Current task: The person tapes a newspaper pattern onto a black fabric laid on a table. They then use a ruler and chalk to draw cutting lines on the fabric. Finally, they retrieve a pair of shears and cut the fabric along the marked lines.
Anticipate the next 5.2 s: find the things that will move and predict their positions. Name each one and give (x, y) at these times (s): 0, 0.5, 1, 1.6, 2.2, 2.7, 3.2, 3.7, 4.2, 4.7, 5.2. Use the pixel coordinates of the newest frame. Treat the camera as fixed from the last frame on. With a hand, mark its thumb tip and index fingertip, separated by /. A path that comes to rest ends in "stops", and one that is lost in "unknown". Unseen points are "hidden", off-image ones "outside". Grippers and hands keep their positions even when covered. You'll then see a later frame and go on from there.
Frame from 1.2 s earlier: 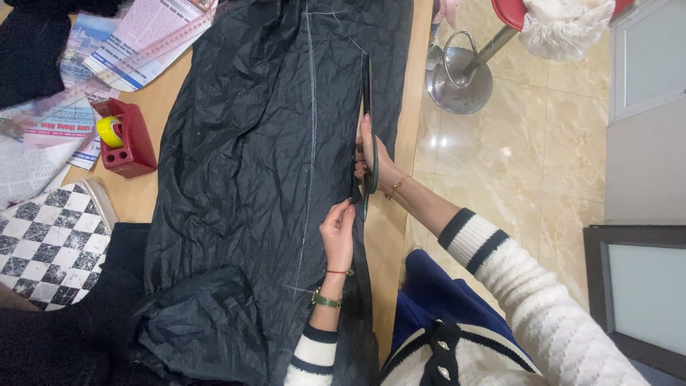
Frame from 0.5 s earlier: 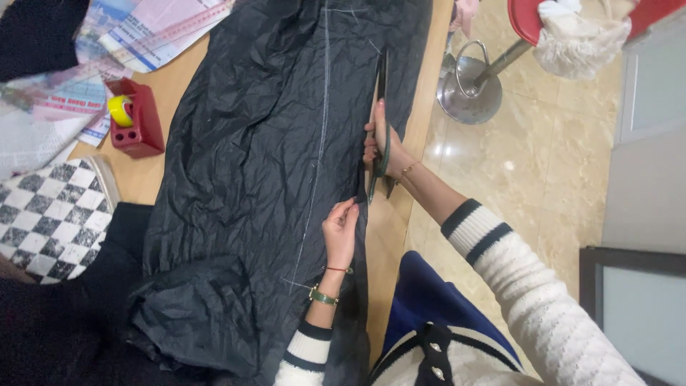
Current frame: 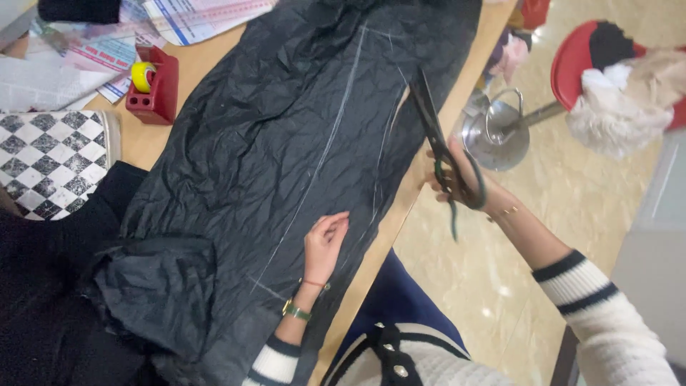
large shears with dark green handles: (438, 145) (488, 135) (482, 115) (451, 114) (437, 104) (430, 98) (422, 102) (421, 97) (447, 82) (484, 39) (494, 21)
left hand: (347, 225)/(347, 213) (378, 188)/(371, 174) (382, 158)/(373, 148) (376, 166)/(371, 155) (375, 168)/(370, 154) (375, 170)/(369, 154) (375, 170)/(369, 153) (375, 171)/(369, 154) (378, 168)/(371, 153) (392, 98)/(376, 78) (401, 94)/(375, 79)
right hand: (455, 133)/(428, 152) (516, 118)/(470, 149) (500, 102)/(471, 154) (456, 111)/(436, 133) (436, 98)/(420, 122) (426, 87)/(413, 119) (418, 92)/(405, 120) (416, 88)/(404, 118) (453, 69)/(433, 103) (485, 26)/(501, 79) (508, 16)/(488, 43)

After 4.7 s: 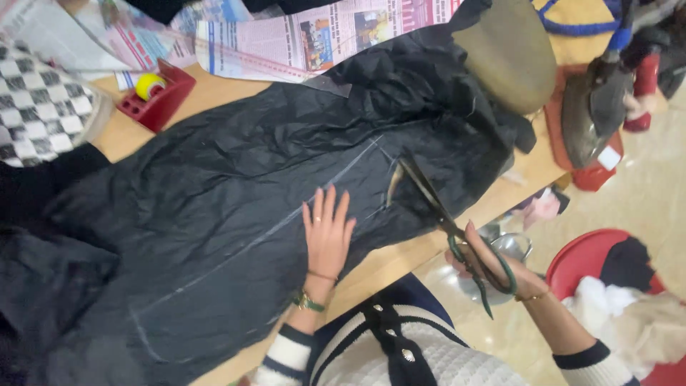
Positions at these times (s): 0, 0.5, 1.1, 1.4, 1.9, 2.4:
large shears with dark green handles: (450, 227) (473, 213) (462, 200) (457, 198) (455, 198) (477, 178)
left hand: (353, 219)/(346, 195) (365, 219)/(347, 193) (394, 175)/(377, 147) (394, 175)/(376, 147) (393, 177)/(375, 149) (418, 201)/(407, 183)
right hand: (454, 219)/(449, 271) (482, 221)/(461, 226) (461, 206)/(441, 203) (458, 206)/(443, 201) (462, 202)/(450, 201) (486, 174)/(470, 192)

